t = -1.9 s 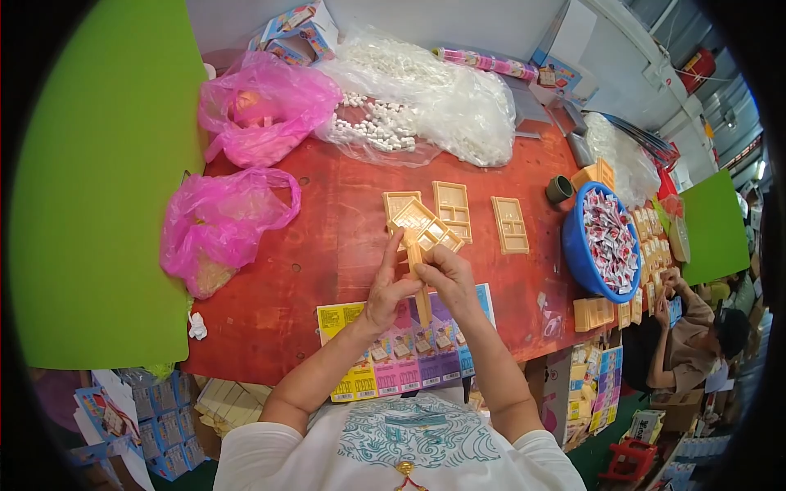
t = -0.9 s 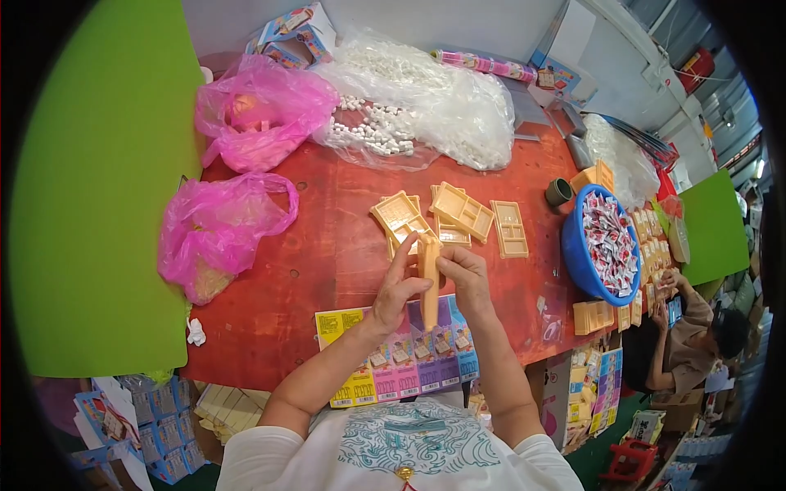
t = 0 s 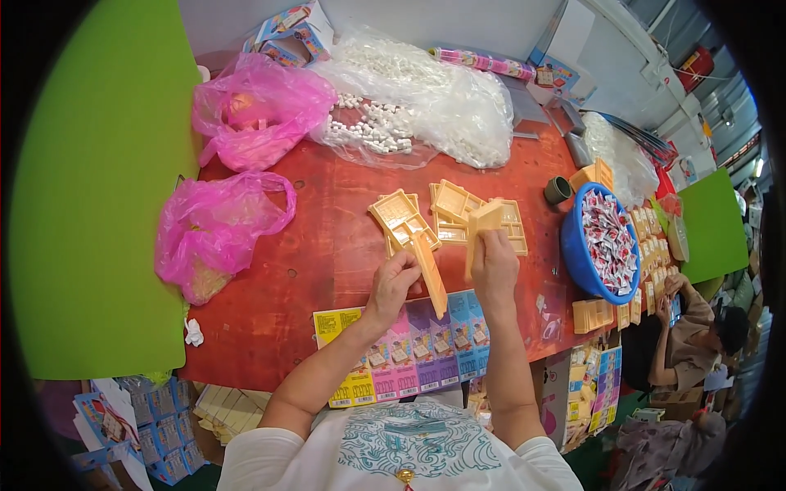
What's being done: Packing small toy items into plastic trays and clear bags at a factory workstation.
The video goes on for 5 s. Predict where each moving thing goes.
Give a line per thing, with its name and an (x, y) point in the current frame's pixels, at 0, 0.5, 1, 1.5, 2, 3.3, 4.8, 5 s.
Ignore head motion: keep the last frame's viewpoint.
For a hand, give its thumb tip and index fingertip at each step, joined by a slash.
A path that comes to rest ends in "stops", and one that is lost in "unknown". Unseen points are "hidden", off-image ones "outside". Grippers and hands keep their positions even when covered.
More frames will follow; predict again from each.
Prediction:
thin stack of orange trays: (429, 274) (425, 273) (424, 264) (424, 272) (426, 271) (429, 277) (400, 219) (400, 219)
left hand: (419, 265)/(422, 272) (414, 266)/(419, 270) (413, 258)/(418, 262) (409, 257)/(413, 261) (412, 262)/(414, 271) (416, 259)/(426, 264) (266, 126)/(264, 131) (247, 100)/(238, 91)
right hand: (475, 240)/(475, 236) (442, 256)/(441, 262) (429, 252)/(429, 251) (420, 256)/(422, 258) (425, 260)/(428, 263) (431, 259)/(427, 265) (459, 211)/(464, 193) (439, 190)/(442, 166)

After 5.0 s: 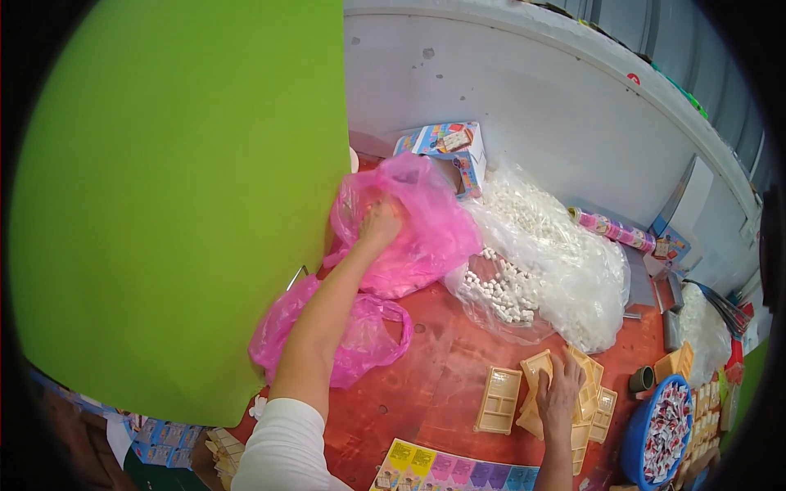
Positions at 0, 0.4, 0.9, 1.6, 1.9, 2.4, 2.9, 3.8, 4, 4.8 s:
pink plastic bag with orange-pink parts: (403, 226) (407, 229) (353, 280) (360, 274) (360, 274) (362, 273) (346, 232) (380, 240) stops
pink plastic bag with tan parts: (325, 331) (325, 331) (325, 331) (325, 331) (325, 331) (307, 345) (325, 315) (323, 337) stops
thick stack of orange trays: hidden hidden (379, 211) (394, 208) (453, 235) (504, 425) (525, 444) (492, 455) (486, 465) (496, 456)
left hand: (393, 213)/(386, 198) (360, 187)/(349, 148) (425, 212)/(412, 191) (393, 212)/(395, 196) (428, 243)/(447, 228) (411, 370)/(429, 328) (344, 210)/(344, 207) (478, 461)/(499, 420) (478, 469)/(496, 447) (494, 468)/(490, 407)
right hand: (544, 373)/(554, 352) (461, 253)/(483, 229) (333, 363)/(325, 350) (404, 367)/(404, 350) (452, 330)/(480, 291) (508, 441)/(524, 416) (526, 459)/(541, 438) (500, 448)/(489, 431) (495, 456)/(476, 444) (463, 483)/(498, 448)

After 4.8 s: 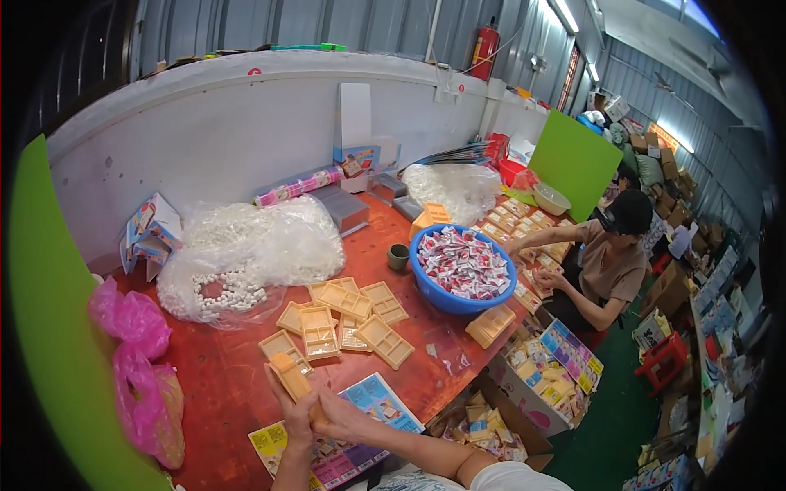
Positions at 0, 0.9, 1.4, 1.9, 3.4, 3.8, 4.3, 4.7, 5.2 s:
thick stack of orange trays: (296, 385) (317, 380) (313, 380) (306, 381) (290, 382) (303, 383) (292, 380) (299, 378) (292, 379)
left hand: (312, 395)/(270, 363) (315, 390)/(326, 373) (327, 403)/(303, 361) (314, 399)/(303, 363) (290, 391)/(288, 372) (312, 395)/(295, 364) (292, 390)/(288, 370) (305, 391)/(293, 364) (303, 390)/(289, 361)
right hand: (315, 423)/(308, 383) (335, 384)/(331, 363) (321, 388)/(326, 387) (315, 379)/(316, 383) (333, 334)/(334, 332) (309, 379)/(313, 380) (320, 335)/(325, 339) (302, 377)/(306, 378) (304, 373)/(308, 372)

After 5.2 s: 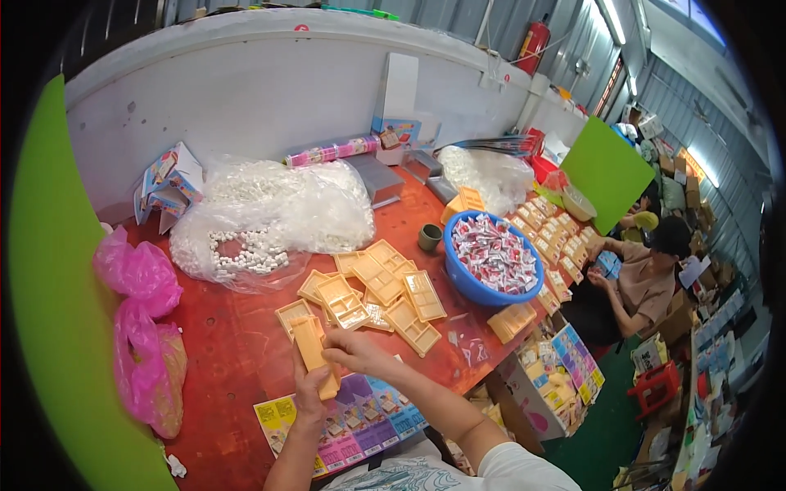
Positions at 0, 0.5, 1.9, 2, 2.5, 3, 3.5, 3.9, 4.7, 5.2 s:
right hand: (326, 350)/(330, 349) (324, 352)/(329, 353) (332, 345)/(336, 351) (334, 340)/(338, 347) (335, 347)/(339, 350) (366, 314)/(368, 317) (327, 355)/(329, 359) (357, 298)/(362, 288) (366, 289)/(370, 288) (345, 326)/(345, 333)

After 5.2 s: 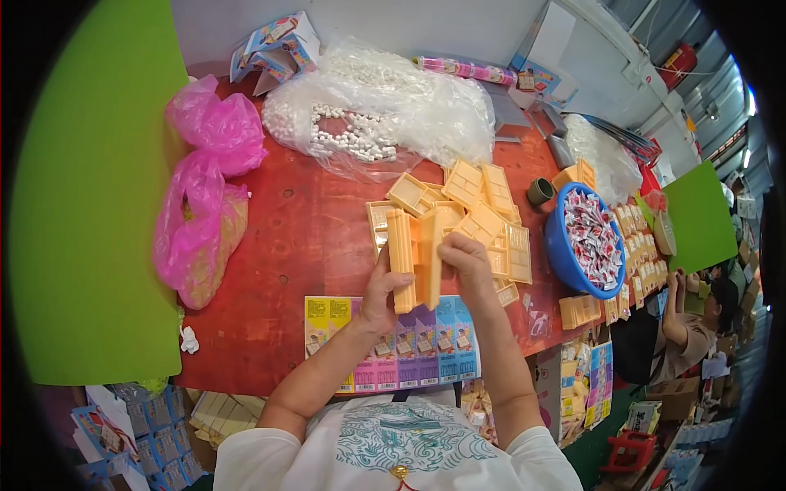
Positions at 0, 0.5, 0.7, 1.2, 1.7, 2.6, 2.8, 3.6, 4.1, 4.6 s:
thick stack of orange trays: (402, 260) (412, 265) (407, 259) (411, 264) (420, 267) (419, 268) (410, 264) (419, 264) (424, 267) (427, 268)
left hand: (412, 279)/(409, 233) (418, 283)/(410, 233) (415, 276)/(416, 234) (416, 281)/(410, 237) (425, 283)/(420, 239) (424, 284)/(418, 237) (417, 281)/(410, 236) (427, 280)/(421, 239) (431, 283)/(425, 238) (435, 282)/(421, 236)
right hand: (444, 245)/(441, 253) (423, 256)/(422, 262) (438, 246)/(436, 257) (484, 217)/(489, 218) (435, 260)/(434, 267) (437, 257)/(437, 265) (481, 232)/(478, 239) (489, 217)/(490, 224) (442, 250)/(441, 261) (440, 253)/(440, 257)

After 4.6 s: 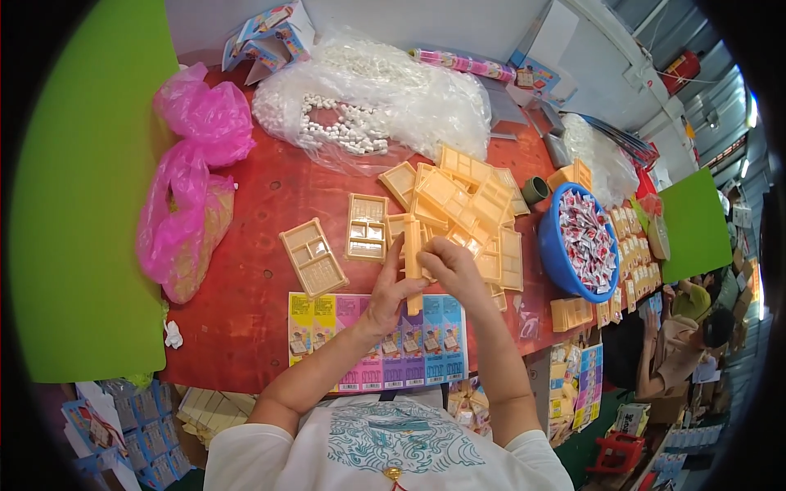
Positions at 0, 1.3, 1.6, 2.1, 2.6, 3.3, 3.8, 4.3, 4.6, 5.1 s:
thick stack of orange trays: (414, 266) (416, 263) (421, 265) (419, 264) (424, 269) (377, 256) (289, 237) (390, 214) (403, 213) (316, 221)
left hand: (422, 282)/(408, 234) (421, 281)/(411, 235) (423, 283)/(412, 237) (423, 284)/(412, 239) (427, 285)/(422, 240) (370, 262)/(376, 232) (291, 242)/(282, 214) (390, 217)/(380, 190) (403, 216)/(396, 189) (314, 226)/(312, 200)
right hand: (427, 251)/(427, 256) (483, 217)/(484, 222) (427, 255)/(429, 264) (484, 216)/(485, 218) (436, 254)/(435, 263) (486, 216)/(483, 225) (392, 227)/(401, 196) (447, 231)/(460, 208) (460, 230)/(472, 208) (361, 225)/(362, 201)

